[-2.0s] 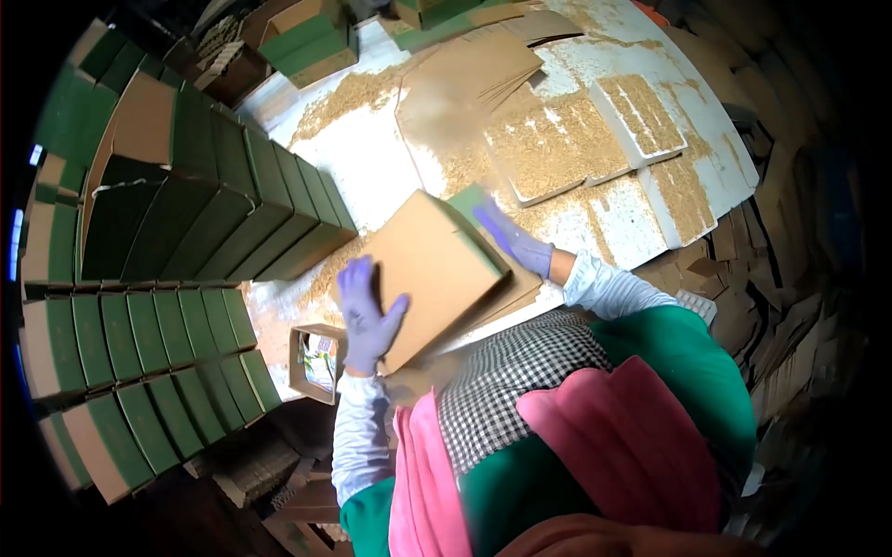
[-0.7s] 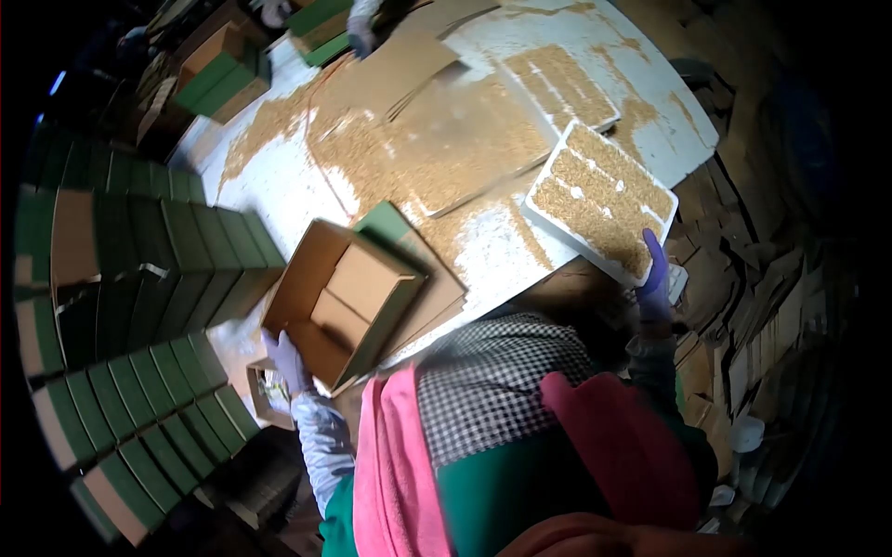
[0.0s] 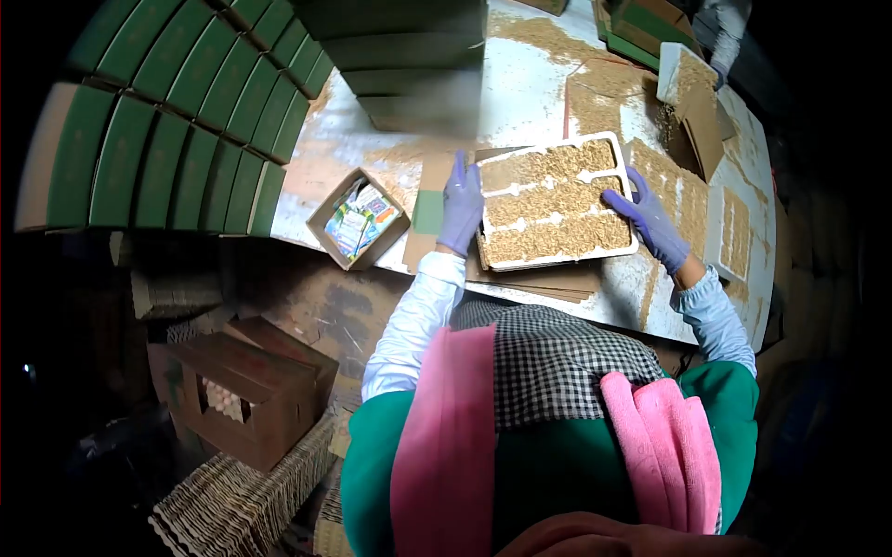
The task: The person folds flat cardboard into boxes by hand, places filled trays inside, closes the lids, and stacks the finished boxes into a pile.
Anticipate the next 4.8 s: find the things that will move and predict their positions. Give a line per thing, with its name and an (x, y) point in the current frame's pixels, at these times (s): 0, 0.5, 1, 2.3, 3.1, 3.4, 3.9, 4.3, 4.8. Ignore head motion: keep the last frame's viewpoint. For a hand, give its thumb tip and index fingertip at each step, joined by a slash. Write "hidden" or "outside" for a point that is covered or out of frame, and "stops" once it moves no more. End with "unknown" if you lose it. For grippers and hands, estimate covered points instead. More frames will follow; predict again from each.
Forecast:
green and brown cardboard box: (537, 223) (541, 210) (541, 210) (546, 210) hidden outside stops
green and brown cardboard box: (435, 216) (435, 216) (435, 216) (435, 216) (435, 216) (435, 216) (508, 223) (533, 194) (553, 216)
white foam tray filled with husks: (553, 202) (543, 208) (583, 196) hidden hidden hidden hidden hidden hidden
brown cardboard liner sheet: hidden (694, 132) (684, 127) (535, 213) hidden hidden hidden hidden hidden
small printed leaflet: hidden (357, 216) (568, 186) hidden hidden hidden hidden hidden hidden
left hand: (473, 182)/(467, 160) (365, 228)/(345, 225) (557, 208)/(545, 182) (508, 224)/(479, 191) outside outside (453, 282)/(443, 234) (456, 222)/(443, 194) (552, 221)/(561, 155)
right hand: (605, 194)/(609, 172) (582, 225)/(586, 199) (661, 138)/(681, 127) (591, 223)/(592, 188) outside outside (570, 291)/(602, 247) (639, 245)/(655, 189) (596, 167)/(657, 140)

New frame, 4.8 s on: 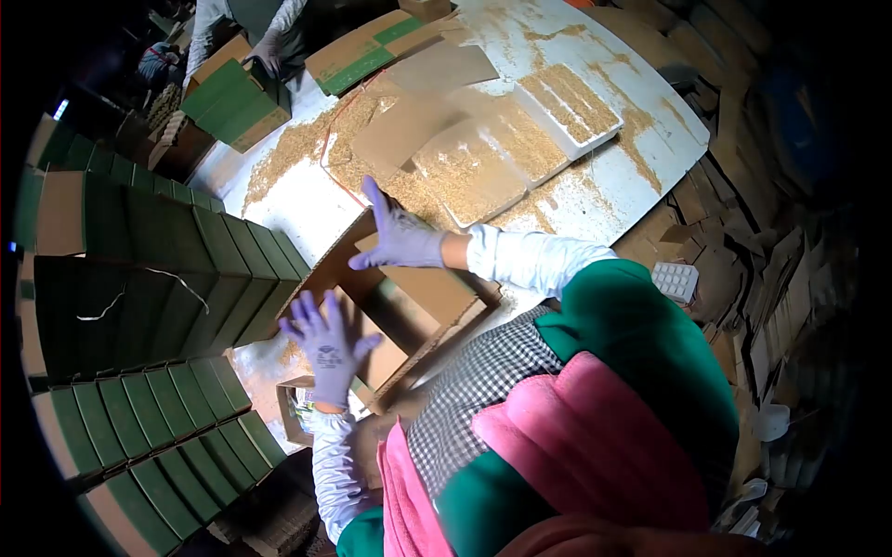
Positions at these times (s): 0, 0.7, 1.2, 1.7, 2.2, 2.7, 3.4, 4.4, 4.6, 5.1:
green and brown cardboard box: (390, 306) (386, 317) (378, 310) (389, 310) (361, 342) (389, 311) (389, 311) (391, 309) (381, 314) (200, 71)
white foam tray filled with husks: (569, 107) (569, 107) (569, 107) (575, 116) (384, 285) (387, 318) (372, 293) hidden hidden hidden
brown cardboard liner sheet: (404, 132) (404, 132) (404, 132) (404, 132) (404, 132) (404, 132) (403, 125) (389, 314) (378, 328) hidden
small printed leaflet: hidden hidden hidden hidden hidden (289, 408) (369, 321) hidden hidden hidden
left hand: (375, 331)/(324, 295) (352, 346)/(321, 320) (335, 367)/(320, 359) (337, 346)/(326, 336) (309, 337)/(308, 327) (296, 406)/(296, 411) (364, 327)/(352, 330) (370, 352)/(346, 343) (368, 334)/(342, 340) (68, 358)/(66, 362)
right hand: (355, 268)/(376, 178) (416, 275)/(419, 252) (395, 375)/(363, 352) (599, 135)/(595, 135) (406, 230)/(411, 207) (401, 283)/(395, 239) (396, 157)/(397, 143) (418, 311)/(399, 286) (411, 290)/(401, 239) (251, 20)/(230, 29)

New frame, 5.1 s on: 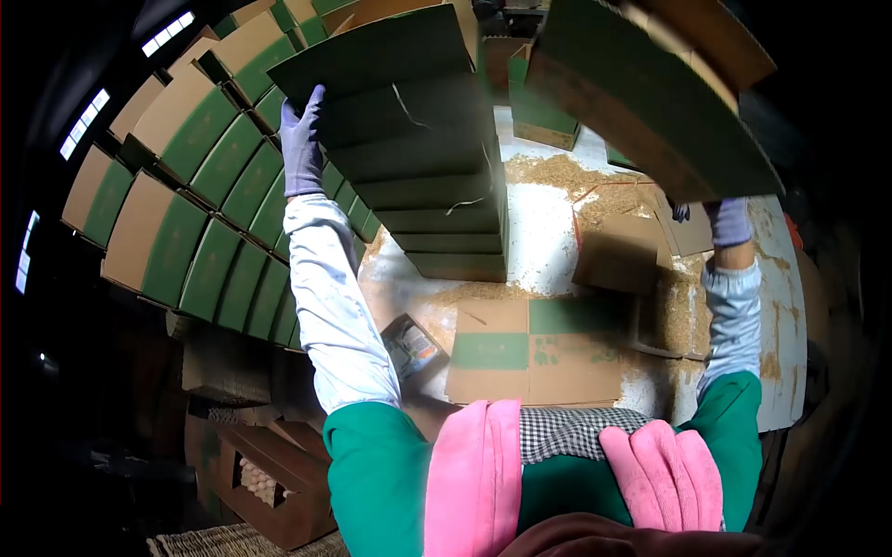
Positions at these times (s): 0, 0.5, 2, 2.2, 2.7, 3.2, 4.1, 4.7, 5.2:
green and brown cardboard box: (648, 97) (349, 12) hidden hidden hidden hidden (358, 13) stops
green and brown cardboard box: (534, 351) (534, 351) (596, 351) (610, 361) (571, 333) (544, 356) (544, 348) (549, 361) (555, 341)
white foam tray filled with husks: (664, 314) (664, 314) (664, 314) (664, 314) (664, 314) (664, 314) (687, 301) (570, 337) (551, 348)
left hand: (324, 90)/(302, 90) (315, 72)/(299, 83) (561, 339)/(558, 284) (552, 361)/(555, 336) (491, 333)/(479, 304) (486, 347)/(466, 319) (486, 339)/(465, 312) (499, 317)/(492, 296) (415, 339)/(406, 344)
right hand: (717, 129)/(695, 109) outside (595, 320)/(626, 288) (641, 354)/(652, 330) (593, 348)/(589, 330) (661, 329)/(660, 325) (701, 325)/(698, 320) (613, 325)/(632, 296) (593, 337)/(604, 303)

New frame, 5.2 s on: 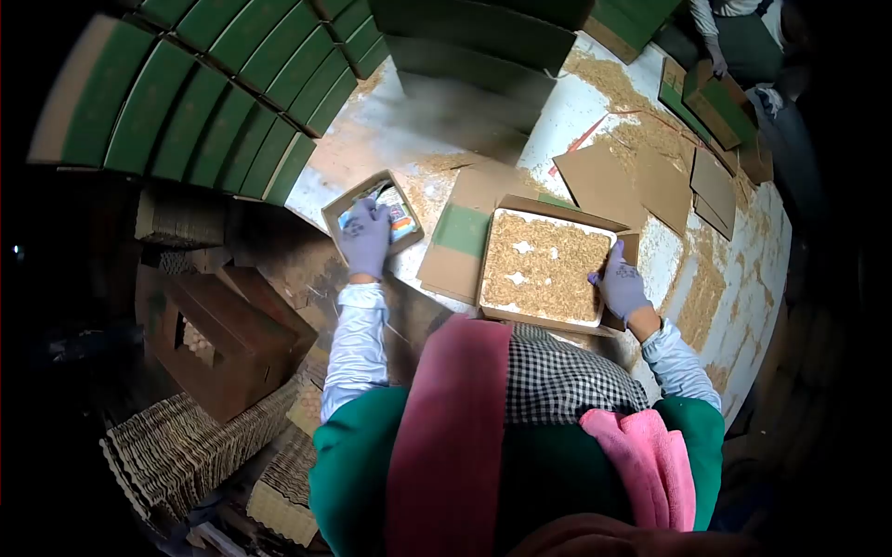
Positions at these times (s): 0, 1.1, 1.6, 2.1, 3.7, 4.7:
green and brown cardboard box: (555, 267) (555, 267) (554, 265) (754, 134) hidden hidden
flat green and brown cardboard blanks: (467, 234) (467, 234) (467, 234) (467, 234) (467, 234) (496, 237)
brown cardboard liner sheet: (599, 184) (502, 250) (489, 241) (698, 78) hidden hidden
small cardboard box of leaflets: (376, 220) (376, 220) (376, 220) (376, 220) (376, 220) (297, 205)
stack of green boxes: (474, 70) (474, 70) (474, 70) (474, 70) outside outside
left hand: (391, 210)/(379, 212) (549, 294)/(546, 271) (528, 276)/(507, 239) unknown
right hand: (595, 275)/(620, 244) (577, 314)/(572, 297) (596, 281)/(626, 255) (792, 213)/(768, 177) (475, 70)/(477, 56) (543, 244)/(555, 238)

